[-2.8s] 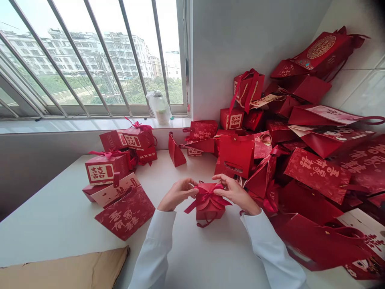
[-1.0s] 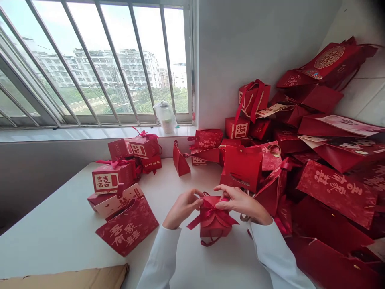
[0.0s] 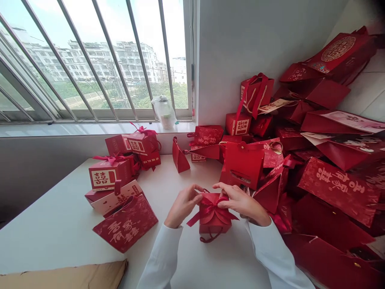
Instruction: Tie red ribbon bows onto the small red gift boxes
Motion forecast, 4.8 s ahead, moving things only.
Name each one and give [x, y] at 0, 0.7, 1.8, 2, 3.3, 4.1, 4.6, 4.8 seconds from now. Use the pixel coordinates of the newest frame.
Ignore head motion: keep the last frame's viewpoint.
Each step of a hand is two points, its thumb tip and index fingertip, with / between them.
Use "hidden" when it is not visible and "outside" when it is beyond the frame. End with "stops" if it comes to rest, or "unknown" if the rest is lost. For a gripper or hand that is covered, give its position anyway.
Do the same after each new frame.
left hand: [205, 194]/[205, 194] [207, 196]/[205, 197] [203, 199]/[205, 196] [204, 199]/[205, 195] [216, 199]/[214, 203] [214, 206]/[213, 208] stops

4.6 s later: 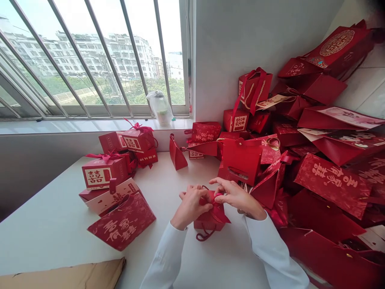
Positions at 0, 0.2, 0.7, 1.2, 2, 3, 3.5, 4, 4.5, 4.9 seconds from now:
left hand: [212, 204]/[211, 206] [213, 203]/[211, 206] [216, 204]/[210, 203] [200, 200]/[198, 204] [200, 201]/[200, 201] stops
right hand: [218, 199]/[208, 186] [218, 198]/[209, 185] [218, 199]/[210, 187] [219, 199]/[210, 190] [218, 204]/[211, 194] stops

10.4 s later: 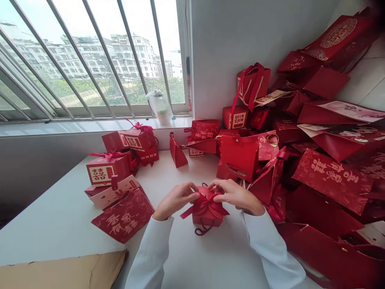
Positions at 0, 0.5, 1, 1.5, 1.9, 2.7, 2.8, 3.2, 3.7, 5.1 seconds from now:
left hand: [200, 193]/[199, 197] [199, 191]/[198, 191] [211, 201]/[210, 203] [207, 205]/[207, 206] [204, 196]/[199, 201] [212, 201]/[209, 205] [210, 203]/[208, 206] [206, 206]/[206, 203] [198, 194]/[195, 199] [212, 230]/[219, 221]

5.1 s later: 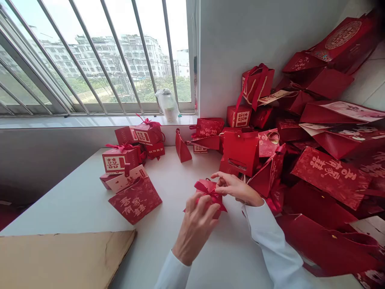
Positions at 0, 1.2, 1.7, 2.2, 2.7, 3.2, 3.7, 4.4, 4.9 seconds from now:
small red gift box with ribbon bow: [211, 198] [210, 199] [212, 200] [213, 199] [212, 200] [211, 200] [210, 200] [208, 201] [202, 215]
left hand: [212, 215]/[219, 207] [202, 190]/[194, 184] [214, 189]/[214, 190] [217, 190]/[219, 191] [216, 195]/[218, 194] [213, 190]/[213, 190] [211, 195]/[211, 196] [193, 210]/[180, 207] [183, 214]/[182, 219]
right hand: [216, 190]/[210, 181] [221, 182]/[219, 178] [222, 191]/[216, 182] [223, 189]/[218, 179] [218, 186]/[213, 179] [215, 189]/[209, 179] [217, 191]/[211, 178] [212, 175]/[206, 174] [207, 199]/[202, 196]

